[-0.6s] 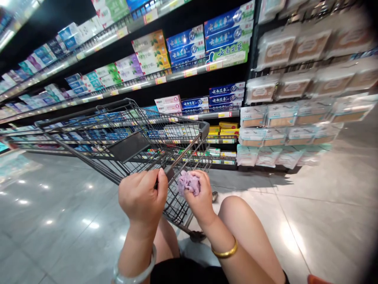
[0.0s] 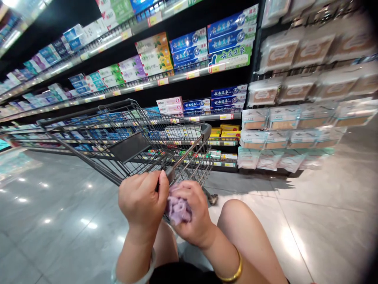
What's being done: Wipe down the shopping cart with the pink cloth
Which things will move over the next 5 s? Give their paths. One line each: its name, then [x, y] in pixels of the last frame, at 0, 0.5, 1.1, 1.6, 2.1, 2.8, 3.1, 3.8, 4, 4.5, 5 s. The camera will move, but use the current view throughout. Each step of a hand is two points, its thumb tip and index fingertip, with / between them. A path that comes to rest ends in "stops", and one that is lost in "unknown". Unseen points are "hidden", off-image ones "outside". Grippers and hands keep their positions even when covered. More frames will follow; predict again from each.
pink cloth: [178, 209] [180, 205] [192, 186] [188, 192] [178, 203] [191, 184] [196, 177] [176, 170] [189, 153] [192, 150] [185, 158]
left hand: [164, 174]/[162, 182] [163, 175]/[162, 181] [162, 176]/[160, 182] [160, 176]/[159, 183] [159, 176]/[158, 183] [156, 177]/[156, 183] [155, 178]/[154, 184] [142, 183]/[142, 189] [140, 185]/[142, 188] [161, 182]/[158, 166] [165, 169]/[162, 169]
right hand: [175, 211]/[174, 195] [179, 208]/[178, 193] [193, 193]/[192, 181] [191, 198]/[189, 185] [182, 207]/[180, 193] [193, 190]/[192, 178] [197, 182]/[197, 171] [176, 169]/[174, 156] [186, 158]/[186, 146] [187, 156]/[195, 138] [187, 159]/[192, 144]

